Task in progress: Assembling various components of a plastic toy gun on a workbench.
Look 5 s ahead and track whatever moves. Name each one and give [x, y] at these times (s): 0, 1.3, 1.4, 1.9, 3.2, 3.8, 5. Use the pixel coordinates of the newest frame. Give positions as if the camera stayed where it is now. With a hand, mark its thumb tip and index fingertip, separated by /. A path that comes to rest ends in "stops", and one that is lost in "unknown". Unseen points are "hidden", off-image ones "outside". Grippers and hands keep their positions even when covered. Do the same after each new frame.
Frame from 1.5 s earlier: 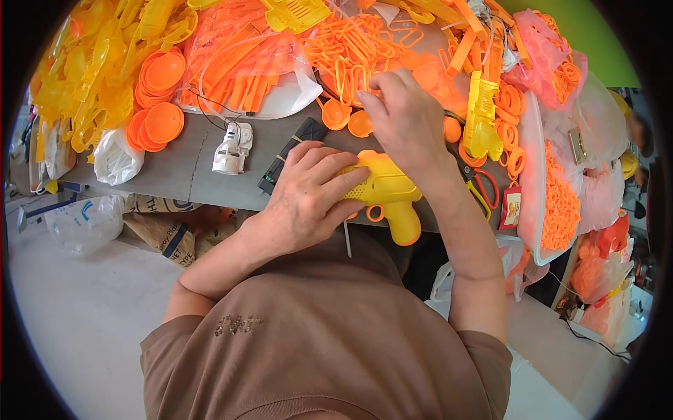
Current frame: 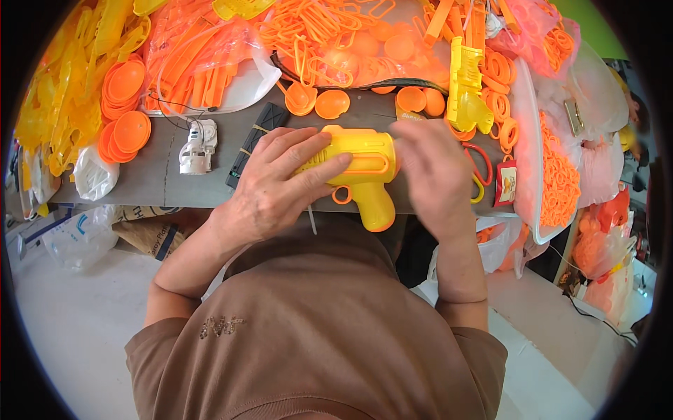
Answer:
assembled yellow toy bubble gun: [357, 168] [356, 165] [355, 165] [355, 165] [356, 164] [357, 166] [298, 262]
oval Bubble label plate: hidden [427, 142] [407, 150] [389, 161] [363, 160] [363, 164] hidden
left hand: [326, 193]/[345, 160] [321, 189]/[339, 163] [321, 190]/[336, 164] [324, 188]/[340, 163] [319, 190]/[347, 164] [321, 192]/[346, 170] [300, 294]/[297, 239]
right hand: [403, 149]/[397, 133] [436, 144]/[436, 139] [422, 149]/[418, 144] [401, 173]/[407, 139] [377, 173]/[376, 144] [385, 163]/[375, 150] [320, 291]/[299, 235]

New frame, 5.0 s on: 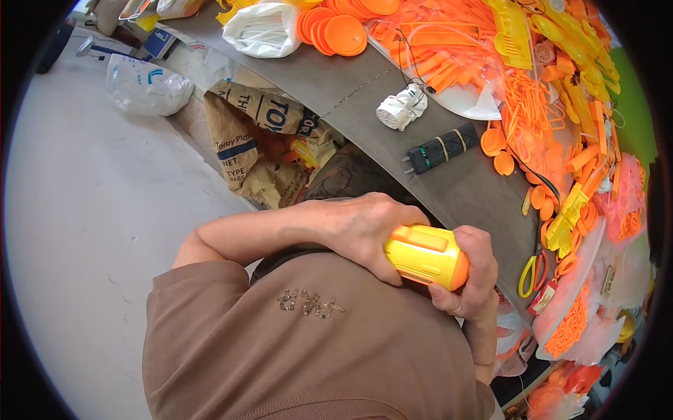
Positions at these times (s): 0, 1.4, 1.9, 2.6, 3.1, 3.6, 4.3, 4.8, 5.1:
yellow toy gun shell half: [493, 31] [493, 31] [493, 31] [493, 31] [487, 10] [486, 12] [475, 208] [493, 197] [495, 194]
left hand: [397, 283]/[423, 237] [276, 99]/[280, 96] [275, 122]/[278, 119] outside outside outside [444, 235]/[467, 206] [464, 227]/[499, 195] [464, 224]/[492, 188]
right hand: [423, 289]/[457, 235] [392, 228]/[403, 200] [409, 216]/[410, 196] [474, 240]/[482, 237] [471, 242]/[481, 240] [473, 241]/[480, 238] [497, 234]/[513, 217] [524, 215]/[535, 198] [549, 217]/[559, 209]

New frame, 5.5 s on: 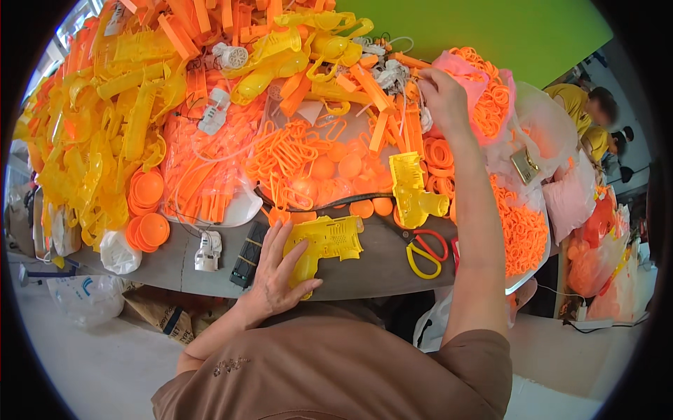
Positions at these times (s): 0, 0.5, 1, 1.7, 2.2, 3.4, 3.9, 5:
white motor assembly with wires and tube: hidden [375, 49] [410, 4] [350, 57] [338, 61] [335, 11] [347, 87] [340, 219]
left hand: [317, 281]/[304, 244] [303, 275]/[296, 253] [290, 230]/[284, 200] [339, 100]/[357, 61] [326, 102]/[349, 52] [328, 35]/[299, 43] [343, 101]/[345, 80] [335, 236]/[330, 221]
right hand: [420, 82]/[422, 73] [382, 58]/[378, 44] outside/[431, 14] [353, 51]/[322, 79] [386, 73]/[365, 112] [348, 38]/[334, 47] [361, 107]/[348, 105] [338, 243]/[344, 248]

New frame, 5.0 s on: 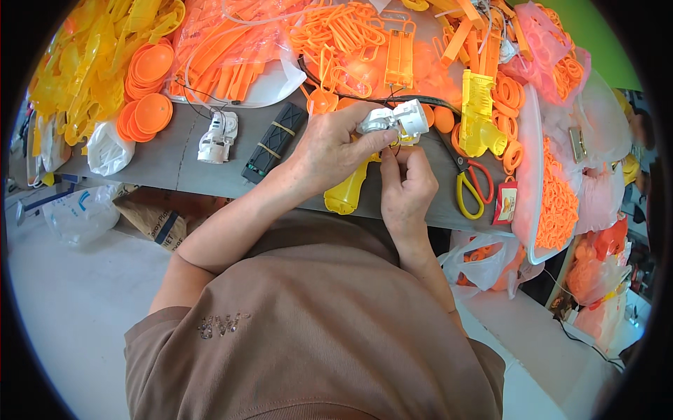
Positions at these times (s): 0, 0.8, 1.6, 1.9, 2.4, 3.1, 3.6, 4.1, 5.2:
yellow toy gun shell half: [347, 184] [347, 184] [347, 184] [347, 184] [347, 184] [347, 184] [347, 184] [367, 139] [369, 141]
white motor assembly with wires and tube: [397, 121] [407, 127] [404, 133] [411, 135] [414, 133] [418, 140] [406, 133] [406, 136] [405, 140]
orange rectangular battery compartment: [399, 59] [399, 59] [399, 59] [399, 59] [399, 59] [365, 101] [336, 140] [342, 135] [348, 136]
left hand: [391, 137]/[383, 120] [398, 143]/[397, 116] [392, 152]/[392, 122] [394, 160]/[398, 114] [382, 189]/[401, 174] [405, 89]/[418, 83] [342, 155]/[361, 104] [353, 142]/[356, 119] [360, 138]/[351, 120]
right hand: [387, 149]/[392, 157] [379, 156]/[388, 137] [408, 178]/[413, 157] [420, 139]/[424, 117] [440, 134]/[433, 111] [448, 143]/[434, 120] [422, 137]/[422, 121] [422, 141]/[421, 125] [422, 145]/[420, 128]

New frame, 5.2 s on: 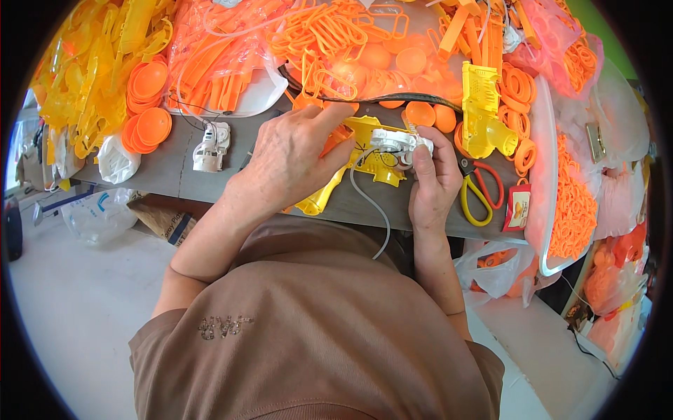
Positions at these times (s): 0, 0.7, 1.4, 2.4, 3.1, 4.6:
yellow toy gun shell half: [355, 147] [363, 144] [361, 146] [364, 170] [371, 173] [366, 183]
white motor assembly with wires and tube: [401, 143] [396, 144] [393, 144] [379, 139] [381, 134] [392, 159]
orange rectangular battery compartment: [334, 142] [329, 162] [327, 174] [336, 148] [327, 172] [306, 215]
left hand: [349, 143]/[339, 125] [343, 149]/[338, 128] [331, 163]/[339, 138] [357, 155]/[349, 132] [357, 160]/[348, 144] [362, 164]/[385, 143]
right hand: [418, 148]/[418, 129] [415, 148]/[414, 128] [412, 146]/[411, 127] [391, 131]/[383, 120] [376, 142]/[377, 130] [369, 160]/[372, 139]

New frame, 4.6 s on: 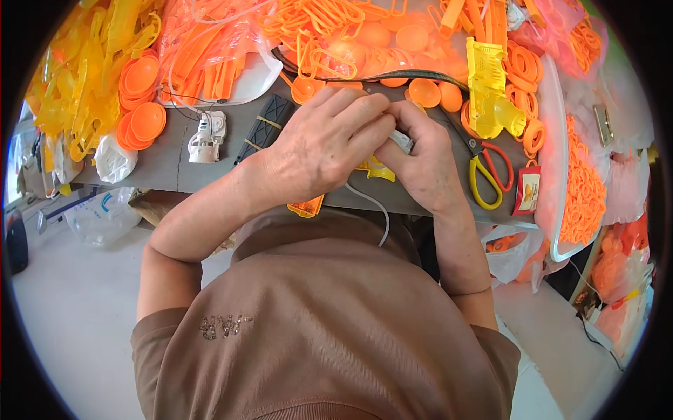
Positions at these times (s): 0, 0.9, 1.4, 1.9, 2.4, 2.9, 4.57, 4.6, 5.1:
yellow toy gun shell half: [370, 166] [377, 144] [362, 118] [348, 112] [346, 112] [379, 143] [337, 128] stops
white motor assembly with wires and tube: [397, 140] [383, 151] [346, 88] [351, 78] [350, 78] [402, 131] [382, 107] stops
orange rectangular battery compartment: [308, 202] [312, 198] [315, 159] [315, 156] [307, 157] [320, 198] [329, 152] stops
scissors with red and yellow handles: [484, 163] [484, 163] [484, 163] [484, 163] [484, 163] [484, 163] [484, 163] [484, 163] [482, 193]
left hand: [365, 146]/[389, 123] [346, 134]/[379, 111] [336, 116]/[339, 64] [336, 112]/[343, 63] [329, 111]/[334, 65] [376, 140]/[394, 114] [333, 241]/[332, 226] [335, 242]/[335, 229] [372, 238]/[381, 235]
right hand: [372, 142]/[375, 119] [381, 182]/[396, 107] [365, 143]/[387, 61] [362, 131]/[385, 54] [336, 139]/[384, 58] [388, 165]/[412, 102] [450, 224]/[451, 206] [473, 206]/[476, 186] [488, 211]/[499, 180]

